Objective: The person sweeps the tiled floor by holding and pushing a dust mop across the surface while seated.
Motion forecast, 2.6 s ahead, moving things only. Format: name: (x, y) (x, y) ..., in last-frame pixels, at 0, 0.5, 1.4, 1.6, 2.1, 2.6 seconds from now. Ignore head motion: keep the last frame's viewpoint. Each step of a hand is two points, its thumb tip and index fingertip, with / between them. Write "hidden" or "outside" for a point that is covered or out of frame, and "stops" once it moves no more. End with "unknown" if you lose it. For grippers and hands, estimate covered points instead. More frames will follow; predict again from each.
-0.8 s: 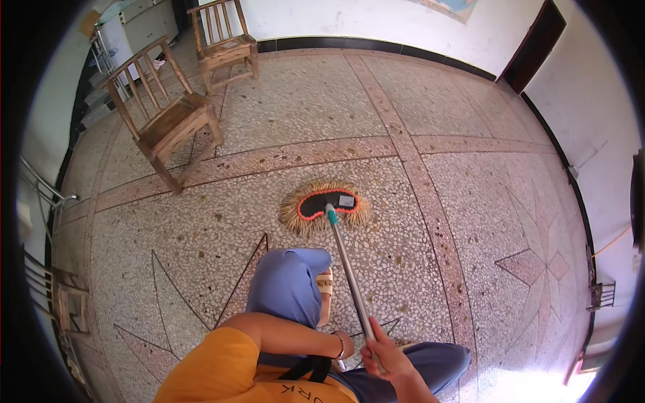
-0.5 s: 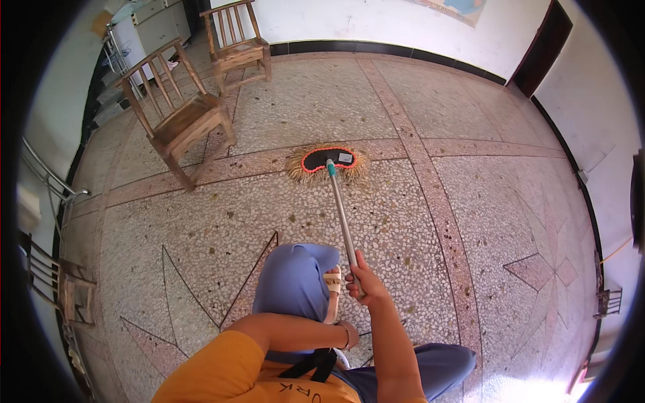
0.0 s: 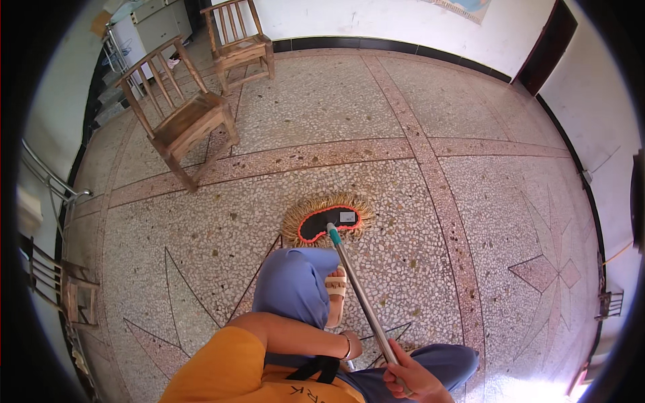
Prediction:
dust mop with metal handle: (334, 233) (306, 161) (415, 192) (424, 185) (438, 257) (468, 237)
left hand: (341, 355)/(346, 353) (347, 348)/(351, 346) (342, 349)/(347, 348) (356, 349)/(358, 348) (353, 343)/(354, 342) (355, 341)/(364, 338)
right hand: (390, 367)/(390, 346) (340, 243)/(346, 232) (422, 271)/(423, 263) (428, 255)/(428, 249) (411, 367)/(416, 355) (443, 297)/(445, 291)

